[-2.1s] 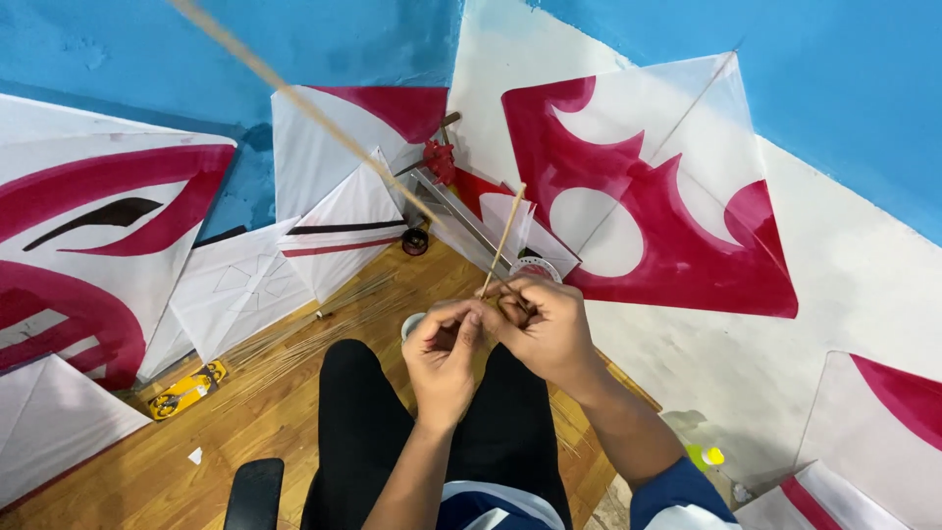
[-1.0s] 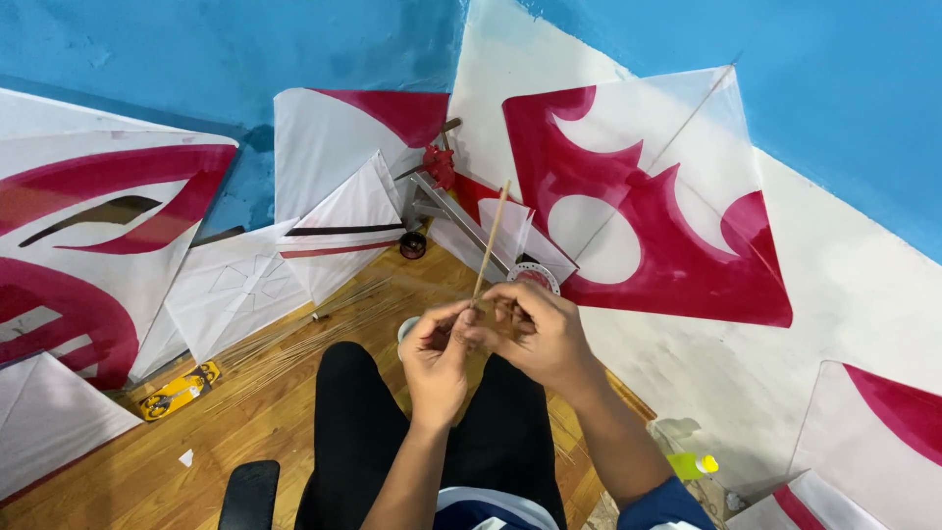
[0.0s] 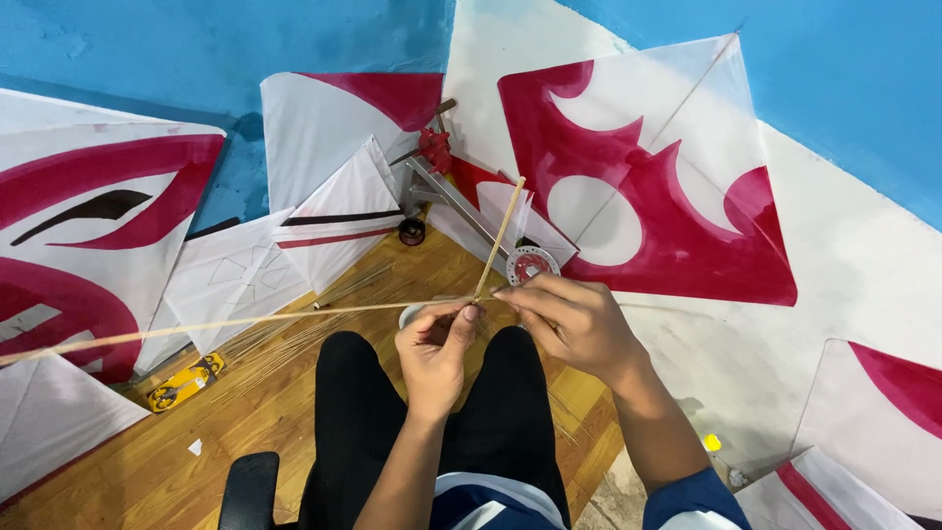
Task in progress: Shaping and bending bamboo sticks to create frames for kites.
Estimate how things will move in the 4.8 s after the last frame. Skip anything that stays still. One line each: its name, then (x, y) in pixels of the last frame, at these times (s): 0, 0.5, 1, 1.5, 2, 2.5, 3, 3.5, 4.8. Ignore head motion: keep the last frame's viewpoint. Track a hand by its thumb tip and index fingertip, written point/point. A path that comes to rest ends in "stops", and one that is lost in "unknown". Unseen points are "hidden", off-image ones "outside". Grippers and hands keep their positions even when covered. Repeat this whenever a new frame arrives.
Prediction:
cross-shaped bamboo kite frame: (475, 299) (469, 297) (469, 287) (478, 262) (479, 219) (420, 81) (432, 103) (480, 148) (438, 113)
left hand: (473, 304)/(475, 301) (475, 300)/(473, 299) (474, 287)/(472, 277) (480, 265)/(479, 254) (479, 218)/(485, 229) (424, 80)/(425, 89) (436, 103)/(435, 107) (484, 147)/(486, 147) (434, 105)/(434, 114)
right hand: (514, 299)/(498, 297) (510, 298)/(494, 300) (509, 295)/(497, 295) (532, 267)/(508, 268) (532, 246)/(529, 219) (442, 350)/(413, 342) (521, 226)/(514, 191) (520, 150)/(495, 141) (454, 325)/(441, 319)

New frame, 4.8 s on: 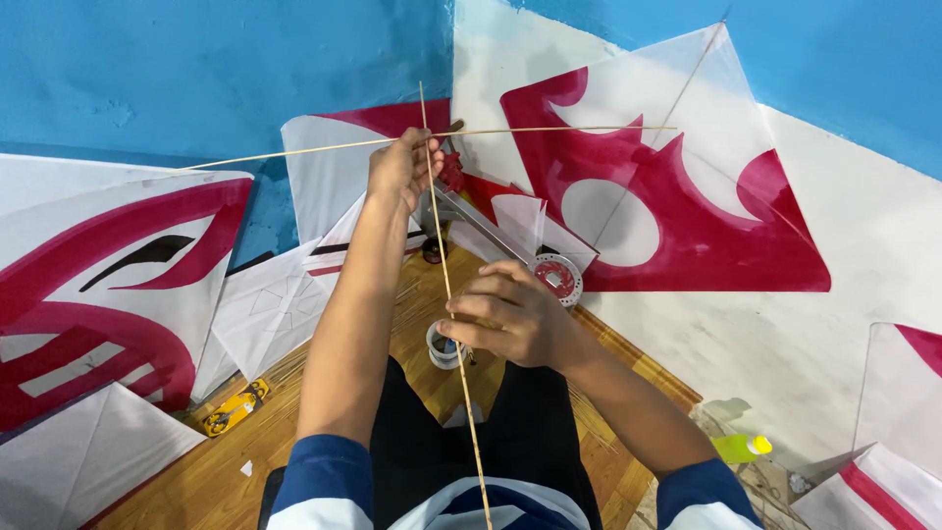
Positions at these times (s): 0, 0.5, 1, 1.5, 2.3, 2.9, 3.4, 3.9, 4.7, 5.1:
cross-shaped bamboo kite frame: (427, 137) (437, 145) (418, 115) (479, 150) (470, 185) (406, 87) (412, 130) (420, 128) (479, 169) (468, 197)
left hand: (429, 129)/(431, 138) (441, 137)/(441, 146) (421, 113)/(425, 124) (481, 153)/(484, 150) (469, 184)/(475, 180) (404, 89)/(411, 97) (412, 132)/(414, 133) (418, 131)/(422, 132) (477, 176)/(481, 167) (475, 205)/(473, 189)
right hand: (452, 331)/(439, 326) (459, 325)/(444, 316) (462, 334)/(438, 333) (510, 156)/(492, 137) (507, 191)/(491, 177) (436, 325)/(430, 328) (436, 396)/(432, 384) (424, 419)/(423, 414) (510, 178)/(500, 162) (506, 197)/(490, 189)

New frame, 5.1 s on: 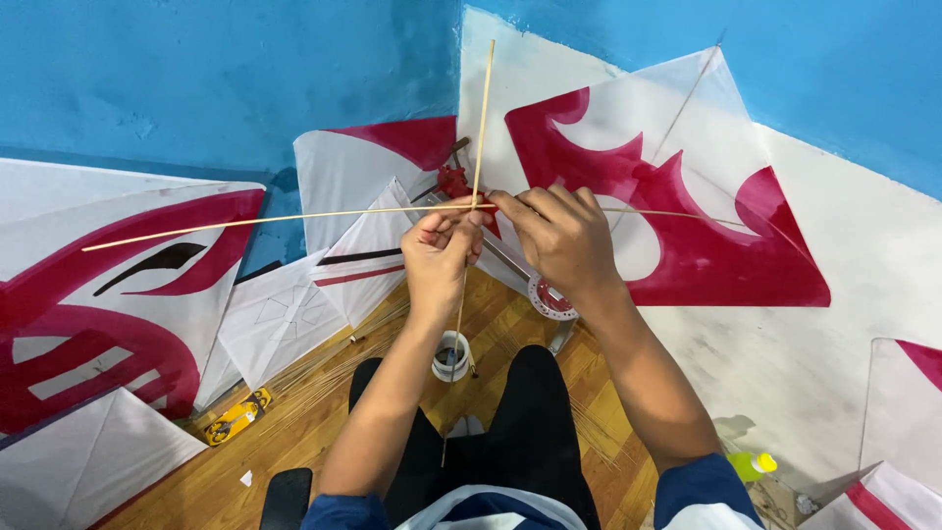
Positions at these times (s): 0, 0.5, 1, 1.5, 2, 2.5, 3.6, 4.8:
cross-shaped bamboo kite frame: (474, 206) (470, 203) (413, 105) (397, 135) (405, 140) (405, 114) (483, 220) (476, 226)
left hand: (481, 213)/(479, 199) (474, 196)/(477, 197) (413, 99)/(419, 111) (395, 134)/(399, 134) (405, 136)/(406, 142) (410, 112)/(411, 121) (489, 226)/(487, 208) (485, 227)/(481, 212)
right hand: (510, 206)/(495, 199) (500, 206)/(494, 190) (453, 340)/(424, 340) (457, 419)/(439, 416) (472, 401)/(452, 402) (470, 353)/(448, 354) (514, 215)/(497, 214) (505, 222)/(489, 223)

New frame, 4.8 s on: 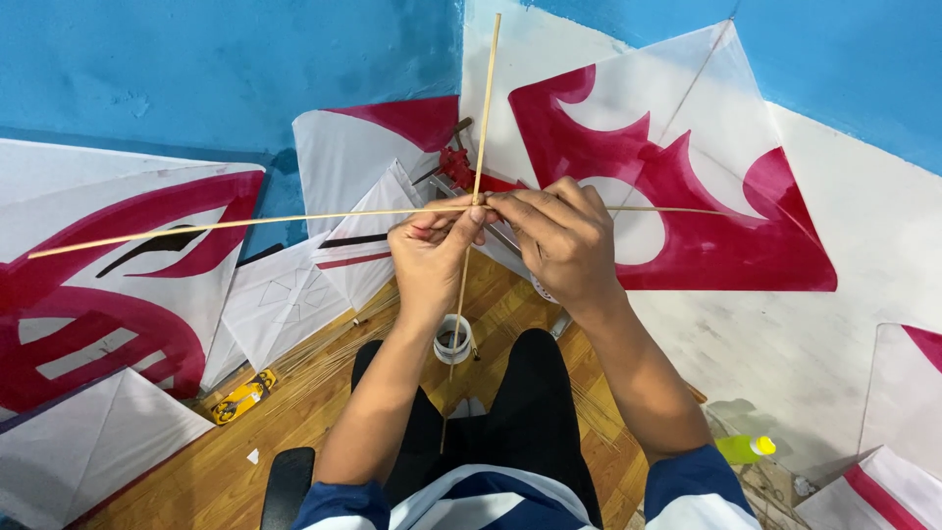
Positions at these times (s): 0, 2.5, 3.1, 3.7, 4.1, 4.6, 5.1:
cross-shaped bamboo kite frame: (475, 206) (470, 35) (467, 103) (440, 88) (391, 108) (404, 143) (424, 144)
left hand: (485, 206)/(481, 192) (471, 26)/(466, 46) (468, 97)/(470, 108) (439, 84)/(440, 96) (395, 110)/(399, 111) (407, 141)/(410, 143) (423, 138)/(427, 145)
right hand: (505, 201)/(489, 202) (544, 32)/(514, 35) (522, 110)/(494, 98) (485, 169)/(462, 153) (432, 316)/(422, 303) (431, 376)/(411, 355) (420, 400)/(399, 375)

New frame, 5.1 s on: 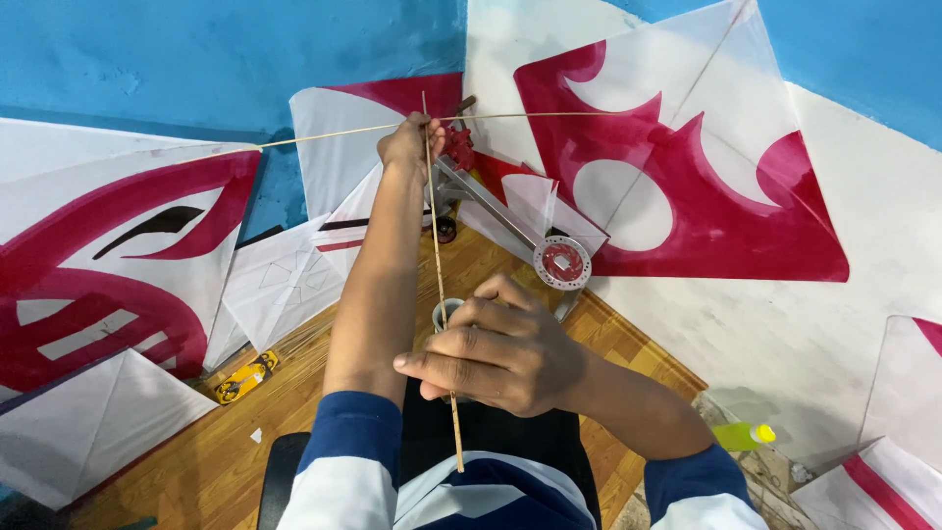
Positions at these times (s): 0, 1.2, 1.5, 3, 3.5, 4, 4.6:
cross-shaped bamboo kite frame: (427, 121) (479, 134) (478, 138) (493, 196) (484, 207) (467, 221) (445, 232)
left hand: (426, 116)/(431, 123) (488, 133)/(486, 126) (486, 138)/(483, 131) (498, 207)/(497, 205) (493, 209)/(481, 226) (470, 225)/(469, 226) (443, 236)/(438, 239)
right hand: (421, 391)/(400, 364) (516, 133)/(492, 122) (513, 141)/(490, 139) (497, 197)/(493, 183) (487, 202)/(486, 199) (478, 213)/(476, 216) (450, 232)/(451, 223)

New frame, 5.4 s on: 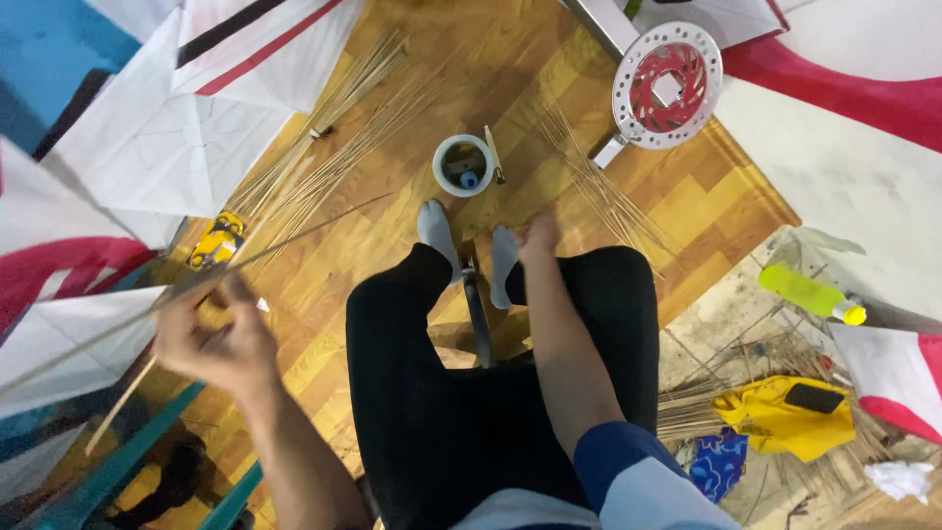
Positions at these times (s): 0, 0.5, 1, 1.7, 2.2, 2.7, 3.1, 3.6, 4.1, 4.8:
cross-shaped bamboo kite frame: (218, 275) (228, 275) (255, 270) (279, 267) (392, 340) (430, 524) outside outside outside outside
small razor blade: hidden hidden hidden (475, 178) (455, 344) outside outside hidden hidden hidden
left hand: (223, 268)/(229, 274) (225, 271)/(226, 279) (254, 271)/(251, 272) (280, 271)/(286, 280) (387, 343)/(385, 348) outside/(429, 520) outside outside outside outside
right hand: (538, 213)/(534, 208) (494, 204)/(477, 210) (494, 198)/(488, 201) (487, 179)/(480, 182) (462, 357)/(443, 367) outside outside outside outside outside

